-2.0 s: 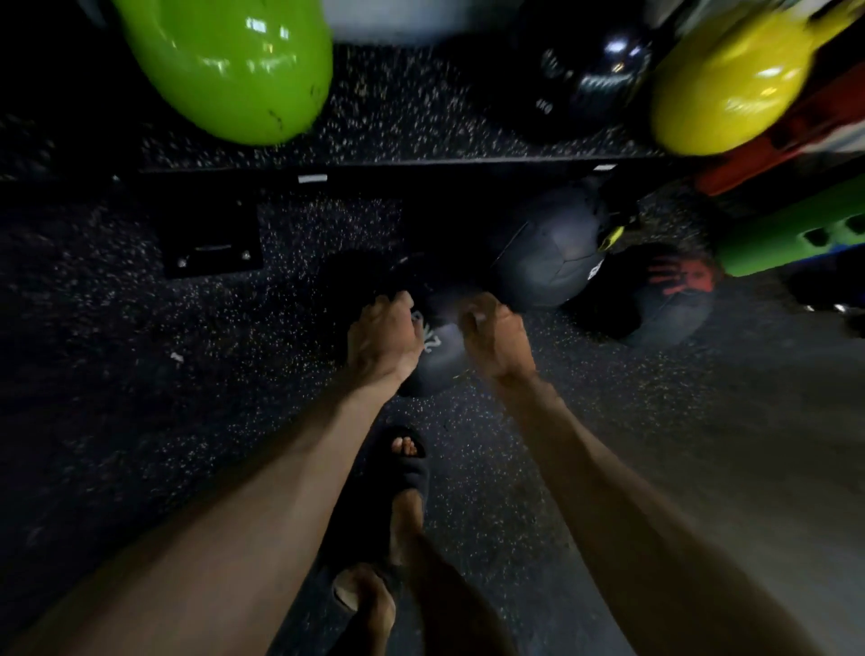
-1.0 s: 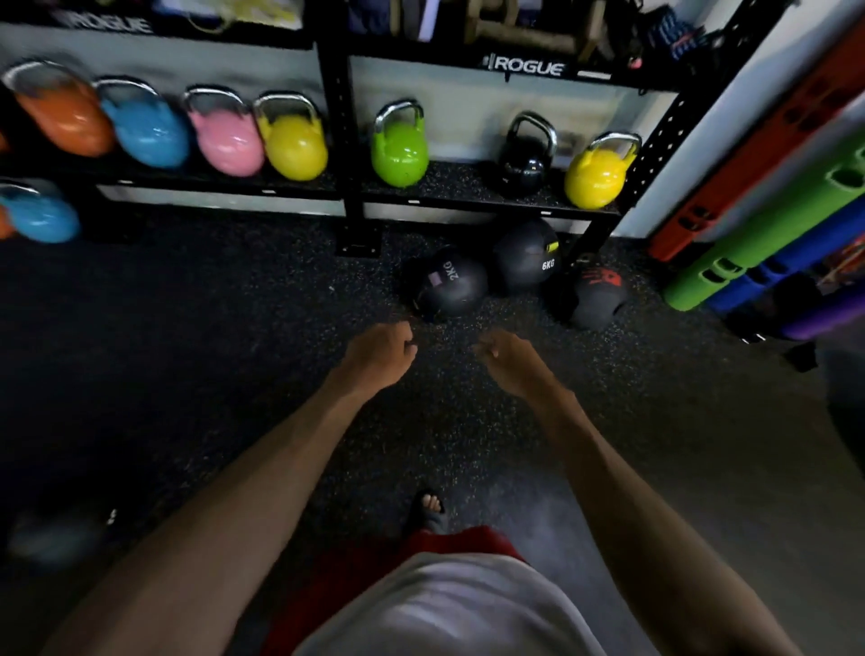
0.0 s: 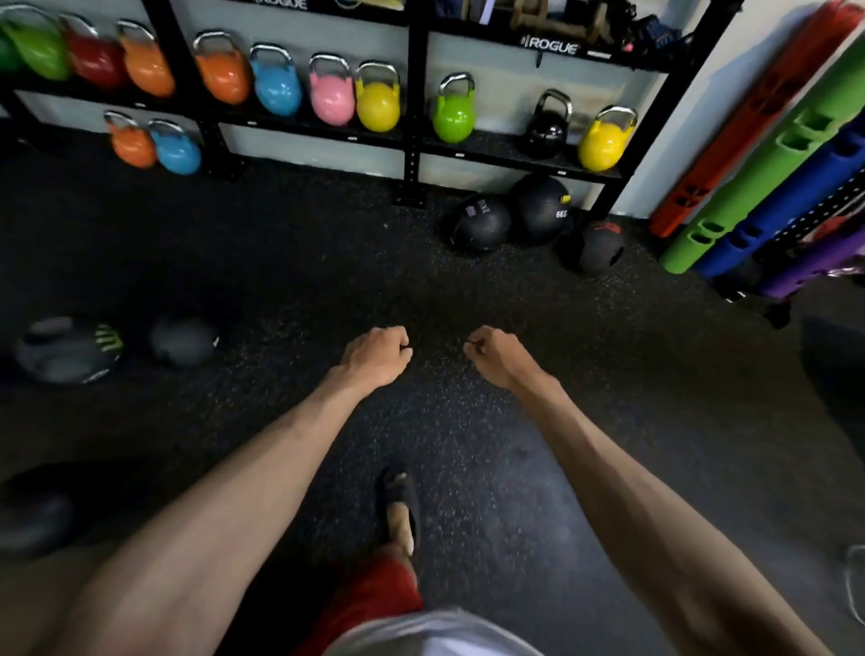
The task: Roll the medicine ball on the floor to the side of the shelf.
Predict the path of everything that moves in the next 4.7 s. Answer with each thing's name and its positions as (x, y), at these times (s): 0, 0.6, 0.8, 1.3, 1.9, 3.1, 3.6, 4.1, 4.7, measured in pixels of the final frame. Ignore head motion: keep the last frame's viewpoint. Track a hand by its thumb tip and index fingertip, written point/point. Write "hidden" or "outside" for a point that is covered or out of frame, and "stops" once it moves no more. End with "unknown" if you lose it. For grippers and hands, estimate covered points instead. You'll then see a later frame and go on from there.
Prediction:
large black 4KG medicine ball with orange tabs: hidden outside outside outside outside (273, 558) (279, 509) (285, 475) (306, 425)
left hand: (408, 348)/(404, 344) (231, 582)/(231, 576) outside outside outside (246, 549)/(243, 523) (263, 495)/(263, 470) (263, 475)/(260, 448) (288, 384)/(288, 377)
right hand: (468, 345)/(469, 347) (329, 544)/(340, 539) (229, 655)/(249, 638) outside outside (257, 578)/(282, 548) (282, 488)/(297, 475) (295, 448)/(311, 435) (311, 406)/(326, 396)

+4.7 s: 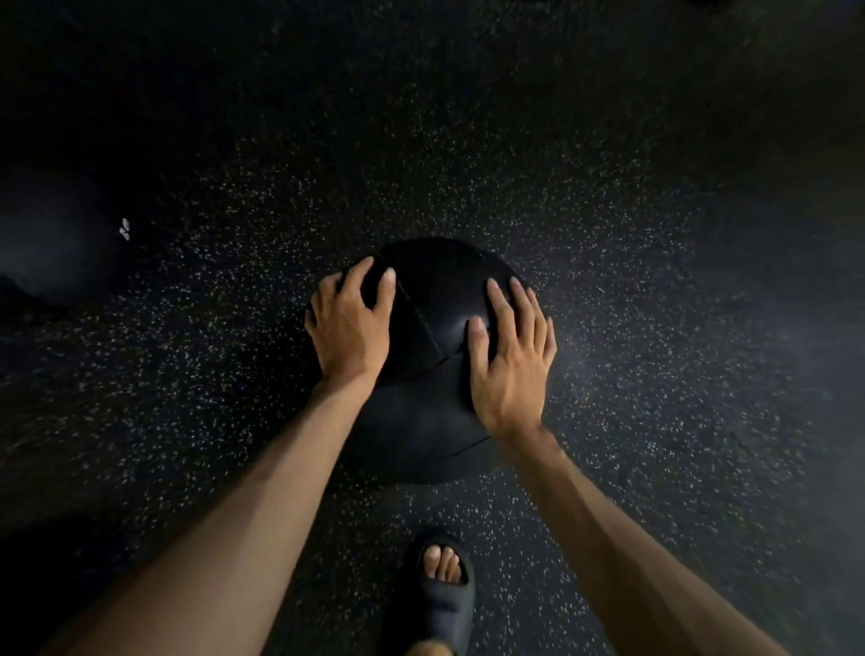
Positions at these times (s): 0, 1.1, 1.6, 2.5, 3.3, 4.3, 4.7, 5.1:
large black 4KG medicine ball with orange tabs: (430, 358) (438, 197) (439, 136) (451, 53) (454, 26) outside outside outside
left hand: (383, 274)/(364, 260) (451, 133)/(423, 105) (442, 44)/(417, 31) outside outside outside outside outside
right hand: (479, 312)/(493, 280) (496, 107)/(506, 112) (482, 82)/(503, 66) outside outside outside outside outside

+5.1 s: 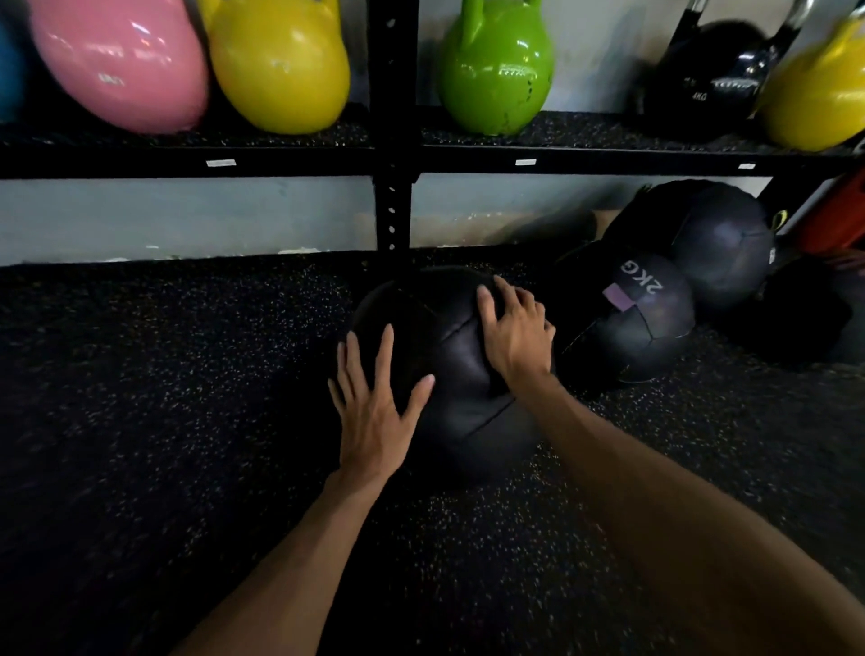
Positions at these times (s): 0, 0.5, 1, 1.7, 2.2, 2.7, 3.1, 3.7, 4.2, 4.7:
large black 4KG medicine ball with orange tabs: (449, 376) (453, 334) (447, 332) stops
left hand: (422, 374)/(386, 330) (441, 270)/(410, 251) (391, 328)/(373, 312) outside unknown
right hand: (482, 295)/(498, 283) (501, 289)/(512, 267) (496, 288)/(505, 276) (159, 351)/(210, 392) unknown

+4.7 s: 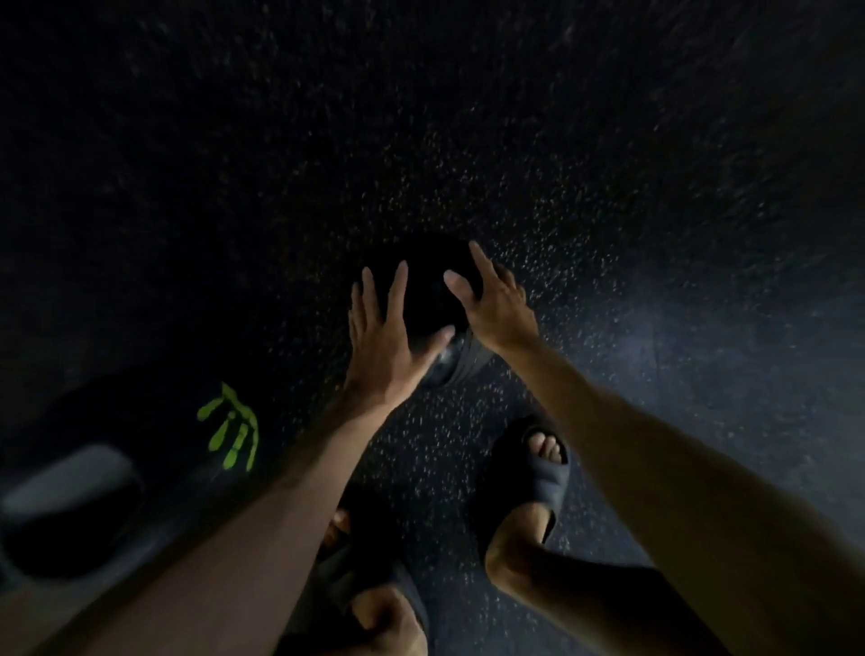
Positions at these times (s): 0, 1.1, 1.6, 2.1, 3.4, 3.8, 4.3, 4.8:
small dark ribbed 6KG slam ball: (430, 311) (492, 174) (507, 118) (532, 59) outside outside outside outside
left hand: (453, 324)/(408, 263) (502, 138)/(474, 101) (533, 95)/(503, 33) (558, 13)/outside outside outside outside outside
right hand: (451, 264)/(475, 240) (559, 106)/(550, 112) (569, 41)/(564, 46) (583, 7)/outside outside outside outside outside

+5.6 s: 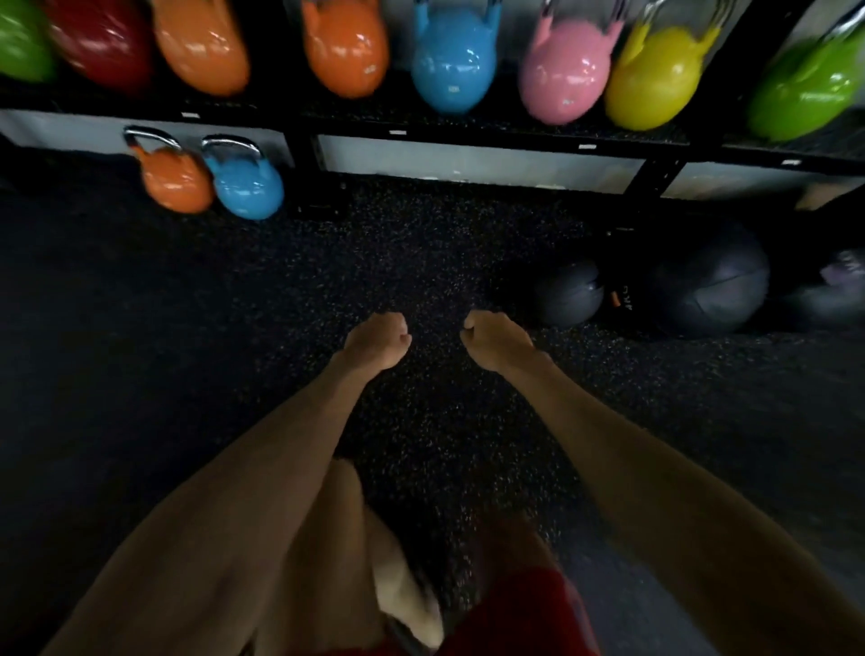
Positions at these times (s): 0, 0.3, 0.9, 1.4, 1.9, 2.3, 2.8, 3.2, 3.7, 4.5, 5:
black 2KG medicine ball with red laces: hidden outside outside outside outside outside outside outside outside outside (426, 615)
left hand: (406, 332)/(399, 334) (414, 382)/(405, 386) unknown
right hand: (465, 328)/(472, 330) (491, 369)/(502, 376) unknown

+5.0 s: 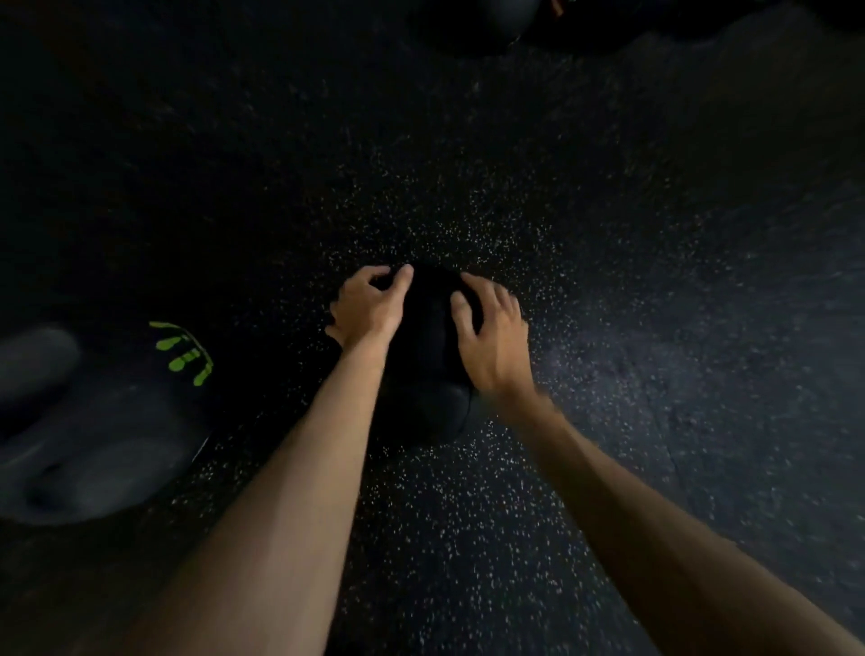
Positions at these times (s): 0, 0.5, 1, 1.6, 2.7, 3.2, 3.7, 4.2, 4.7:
black 2KG medicine ball with red laces: (426, 354) (437, 286) (424, 234) (436, 173) (433, 83) (432, 61) (418, 19) outside outside
left hand: (404, 268)/(388, 274) (423, 205)/(400, 199) (400, 159)/(385, 153) (425, 84)/(393, 89) (430, 25)/(398, 9) outside outside outside outside
right hand: (458, 301)/(463, 283) (478, 194)/(470, 214) (448, 144)/(447, 142) (471, 122)/(473, 103) outside/(457, 16) outside outside outside outside

